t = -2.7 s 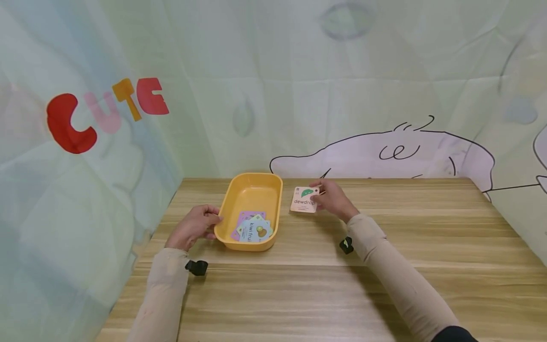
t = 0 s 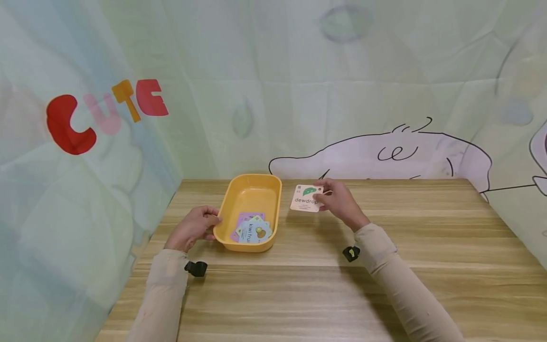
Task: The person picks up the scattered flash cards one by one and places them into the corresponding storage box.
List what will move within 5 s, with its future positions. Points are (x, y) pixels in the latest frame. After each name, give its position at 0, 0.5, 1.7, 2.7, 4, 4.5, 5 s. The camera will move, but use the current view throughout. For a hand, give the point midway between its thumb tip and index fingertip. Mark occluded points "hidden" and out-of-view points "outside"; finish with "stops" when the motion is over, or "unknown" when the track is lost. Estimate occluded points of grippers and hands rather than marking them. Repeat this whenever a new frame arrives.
pink dewdrop flash card: (307, 199) (306, 198) (305, 197) (300, 197) (288, 201) (285, 201) (282, 202)
right hand: (302, 190) (302, 190) (300, 189) (295, 189) (283, 193) (280, 193) (277, 194)

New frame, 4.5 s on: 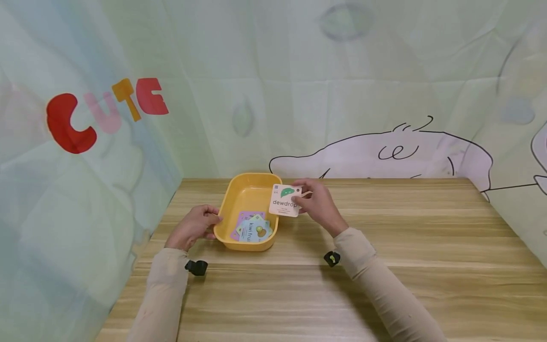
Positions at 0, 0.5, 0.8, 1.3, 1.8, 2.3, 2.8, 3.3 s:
pink dewdrop flash card: (285, 200) (282, 201) (279, 202) (276, 203) (272, 205) (268, 206) (264, 207) (262, 208)
right hand: (281, 192) (278, 193) (275, 195) (272, 196) (268, 198) (264, 199) (260, 200) (258, 201)

